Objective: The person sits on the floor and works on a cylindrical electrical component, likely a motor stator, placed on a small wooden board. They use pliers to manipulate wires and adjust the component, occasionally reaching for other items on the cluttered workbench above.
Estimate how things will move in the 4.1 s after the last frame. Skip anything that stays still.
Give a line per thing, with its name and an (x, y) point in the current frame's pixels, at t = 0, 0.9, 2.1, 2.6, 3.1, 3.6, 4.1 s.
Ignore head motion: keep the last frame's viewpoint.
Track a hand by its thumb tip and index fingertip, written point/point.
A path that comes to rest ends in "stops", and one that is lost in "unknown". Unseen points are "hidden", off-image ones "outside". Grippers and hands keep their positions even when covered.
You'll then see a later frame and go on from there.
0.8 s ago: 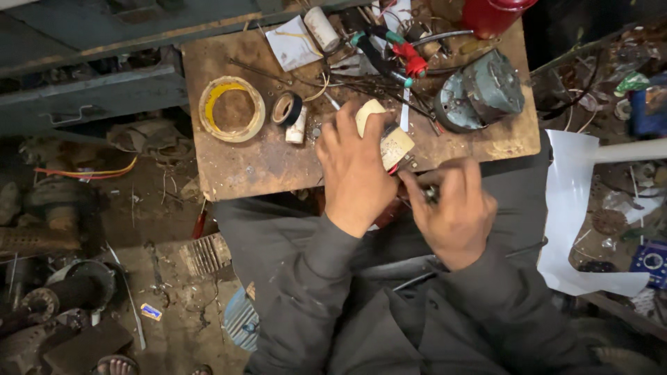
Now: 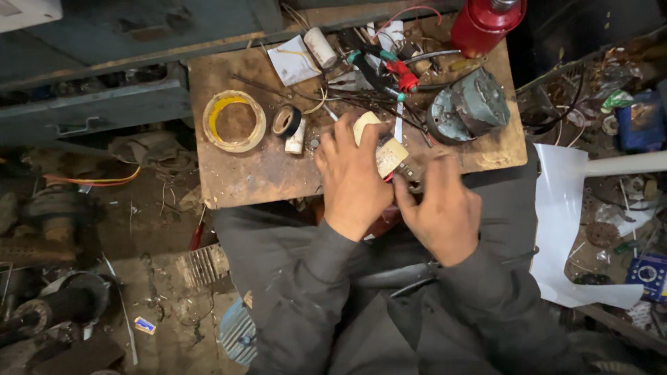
small metal tool: (411, 180) (418, 189) (430, 183) (427, 176) (429, 176) (418, 204) (427, 184)
right hand: (397, 178)/(420, 164) (398, 177)/(419, 171) (406, 176)/(422, 169) (406, 175)/(417, 166) (400, 184)/(416, 163) (413, 203)/(413, 184) (414, 173)/(418, 169)

